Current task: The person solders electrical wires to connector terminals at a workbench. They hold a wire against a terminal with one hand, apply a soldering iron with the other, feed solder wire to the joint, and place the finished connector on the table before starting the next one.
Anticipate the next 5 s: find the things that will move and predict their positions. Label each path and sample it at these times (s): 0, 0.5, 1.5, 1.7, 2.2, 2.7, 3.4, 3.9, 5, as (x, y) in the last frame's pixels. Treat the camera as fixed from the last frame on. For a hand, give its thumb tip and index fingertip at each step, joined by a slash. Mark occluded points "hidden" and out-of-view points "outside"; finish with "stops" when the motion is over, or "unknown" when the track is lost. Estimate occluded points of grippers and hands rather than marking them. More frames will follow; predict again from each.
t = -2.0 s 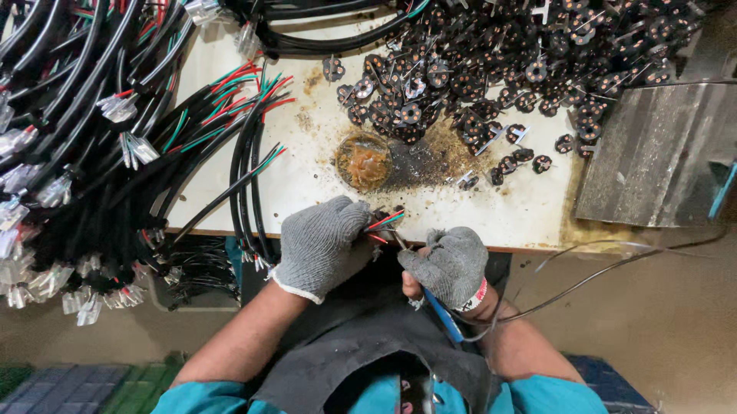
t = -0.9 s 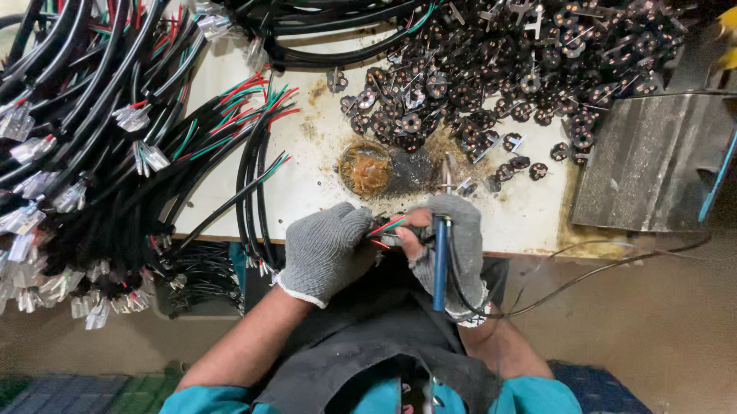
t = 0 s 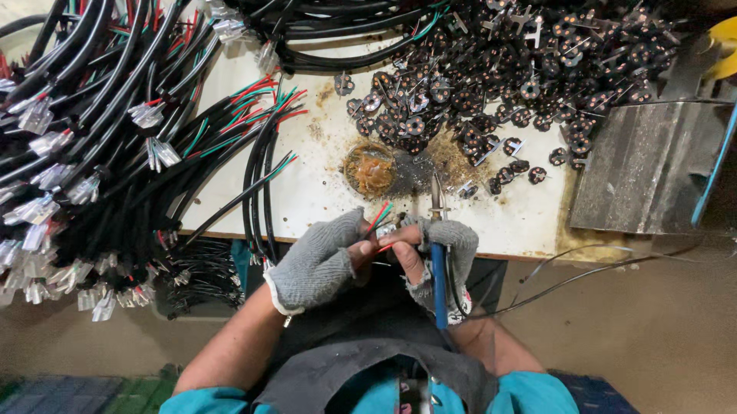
blue-handled soldering iron: (438, 255) (447, 253) (440, 260) (446, 258) (458, 249) (454, 248) (417, 254) stops
black cable with red and green wires: (367, 233) (361, 237) (363, 244) (359, 241) (308, 186) (308, 185) (361, 276) (363, 232) (364, 232)
round black connector with metal tab: (387, 227) (381, 211) (380, 214) (379, 208) (314, 139) (313, 142) hidden hidden hidden
left hand: (370, 247)/(370, 247) (378, 253)/(377, 249) (371, 266)/(371, 254) (375, 261)/(373, 250) (337, 192)/(325, 192) (340, 192)/(323, 193) (378, 308)/(370, 294) (364, 250)/(359, 233) (363, 232)/(361, 227)
right hand: (394, 240)/(388, 242) (385, 250)/(402, 238) (394, 243)/(399, 247) (394, 246)/(399, 249) (417, 222)/(435, 224) (413, 225)/(442, 221) (394, 241)/(393, 225) (386, 239)/(391, 226) (372, 237)/(387, 228)

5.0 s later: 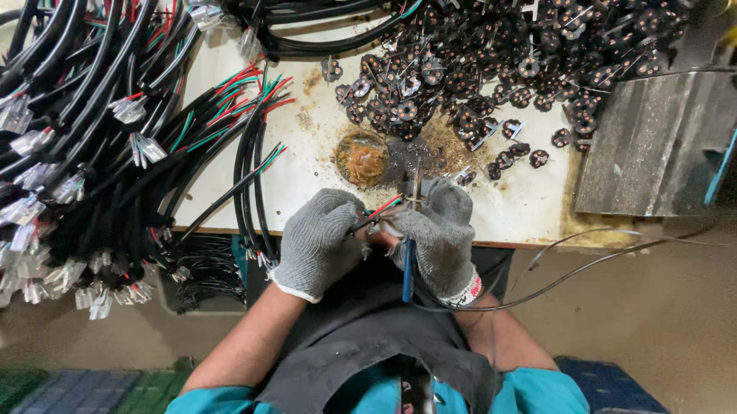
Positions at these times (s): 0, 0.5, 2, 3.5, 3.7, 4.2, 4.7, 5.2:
blue-handled soldering iron: (410, 241) (436, 287) (435, 292) (494, 219) (484, 219) (512, 231) (495, 201) (469, 246)
round black connector with metal tab: (465, 176) (465, 176) (465, 176) (467, 187) (466, 188) (448, 163) (448, 163) (424, 217)
left hand: (361, 223)/(359, 218) (367, 229)/(364, 220) (372, 235)/(364, 218) (371, 221)/(364, 213) stops
right hand: (369, 228)/(384, 218) (402, 281)/(410, 248) (404, 262)/(403, 258) (469, 189)/(473, 183) (461, 193)/(477, 185) (469, 202)/(486, 191) (447, 177)/(483, 165) (440, 207)/(449, 205)

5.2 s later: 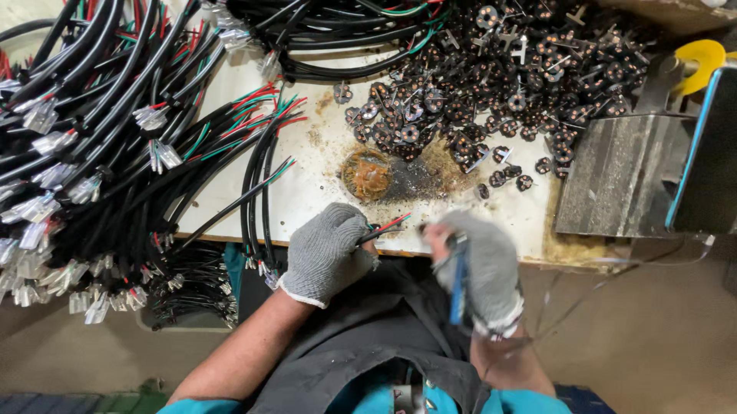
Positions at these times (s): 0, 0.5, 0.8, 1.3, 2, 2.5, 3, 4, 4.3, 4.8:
blue-handled soldering iron: (459, 262) (425, 249) (422, 263) (440, 284) (448, 289) (451, 290) (449, 295) (445, 274) (446, 278) (441, 235)
black cable with red and green wires: (368, 236) (366, 232) (366, 227) (359, 271) (367, 285) (362, 273) (368, 276) (354, 259) (357, 263) (296, 213)
round black connector with metal tab: hidden hidden hidden (374, 298) (378, 279) (381, 266) (375, 259) (363, 244) (368, 247) (311, 188)
round black connector with metal tab: (425, 230) (411, 217) (410, 218) (393, 195) stops
left hand: (366, 237)/(363, 233) (366, 235)/(360, 229) (366, 234)/(360, 225) (363, 292)/(376, 271) (362, 297)/(362, 288) (366, 299)/(367, 268) (383, 289)/(374, 294) (374, 278)/(369, 270) (377, 278)/(372, 270) (328, 213)/(318, 215)
right hand: (433, 224)/(442, 223) (410, 224)/(414, 216) (412, 245)/(409, 239) (383, 307)/(396, 247) (394, 281)/(396, 273) (397, 284)/(401, 278) (391, 294)/(400, 289) (392, 274)/(400, 267) (394, 270)/(400, 272) (385, 228)/(412, 212)

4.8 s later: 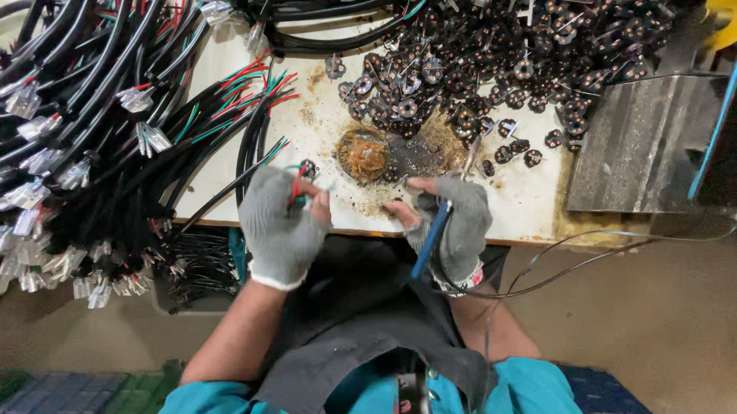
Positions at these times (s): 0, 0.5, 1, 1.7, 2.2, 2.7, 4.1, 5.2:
blue-handled soldering iron: (443, 215) (427, 220) (423, 226) (418, 231) (431, 268) (432, 277) (422, 284) (427, 226)
black cable with red and green wires: (294, 195) (310, 173) (308, 214) (355, 216) stops
round black connector with metal tab: (307, 169) (319, 153) (324, 194) (357, 196) (359, 195) stops
round black connector with metal tab: (391, 174) (391, 174) (389, 198) (382, 204) stops
left hand: (327, 195)/(316, 197) (340, 178)/(326, 176) (334, 220)/(325, 215) (371, 219)/(359, 209) stops
right hand: (385, 209)/(413, 192) (400, 192)/(405, 182) (382, 211)/(403, 194) (387, 217)/(389, 193) (400, 267)/(409, 233) (406, 259)/(406, 245) (403, 263)/(402, 260) (397, 213)/(403, 200)

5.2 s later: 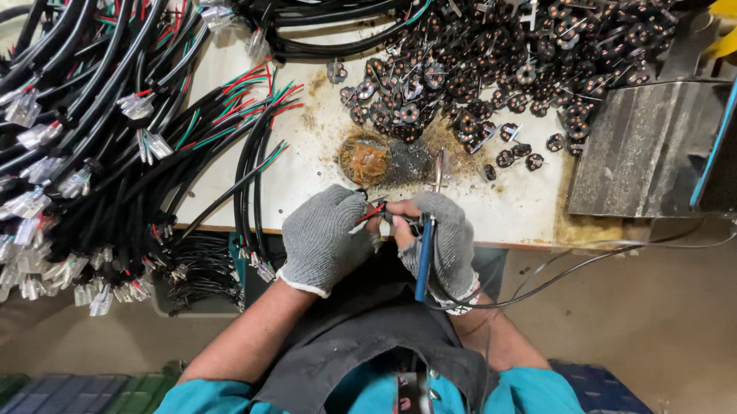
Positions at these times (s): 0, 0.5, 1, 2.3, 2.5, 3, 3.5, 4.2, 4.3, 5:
blue-handled soldering iron: (428, 230) (445, 249) (436, 248) (460, 247) (466, 230) (460, 237) (438, 251) (420, 244) stops
black cable with red and green wires: (359, 221) (364, 230) (370, 235) (324, 209) (307, 174) (310, 174) (348, 243) (364, 226) (366, 225) (368, 221)
round black connector with metal tab: (382, 208) (394, 211) (392, 215) (322, 175) (320, 141) (324, 141) (386, 232) (382, 217) stops
left hand: (377, 223)/(362, 213) (373, 236)/(369, 231) (371, 243)/(372, 238) (352, 214)/(335, 219) (333, 173)/(322, 173) (335, 171)/(324, 171) (370, 256)/(358, 253) (374, 228)/(364, 227) (375, 232)/(366, 226) (373, 225)/(370, 223)
right hand: (398, 217)/(405, 203) (393, 244)/(405, 226) (396, 223)/(399, 230) (412, 221)/(417, 224) (418, 204)/(443, 197) (414, 211)/(420, 208) (381, 245)/(402, 238) (385, 230)/(392, 212) (383, 229)/(390, 213) (381, 233)/(388, 217)

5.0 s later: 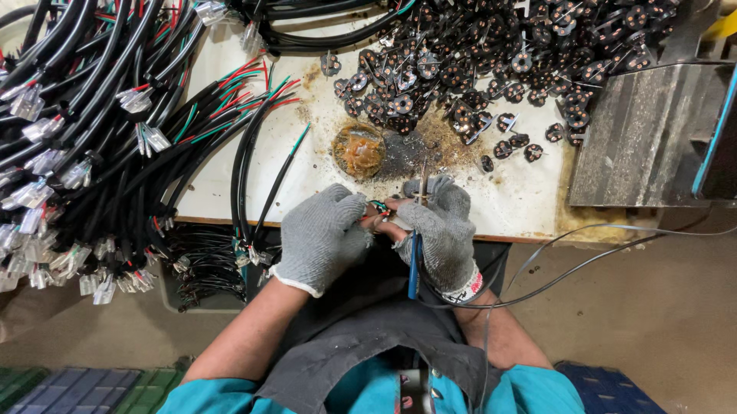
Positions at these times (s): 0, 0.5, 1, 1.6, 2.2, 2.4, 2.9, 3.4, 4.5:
blue-handled soldering iron: (417, 235) (430, 258) (440, 281) (430, 281) (444, 281) (441, 280) (437, 280) (434, 280) (447, 220)
right hand: (380, 226)/(386, 210) (392, 268)/(406, 221) (414, 257)/(411, 246) (404, 256)/(410, 258) (416, 262)/(412, 244) (414, 259)/(408, 247) (413, 260)/(409, 248) (407, 253)/(412, 252) (407, 212)/(432, 190)

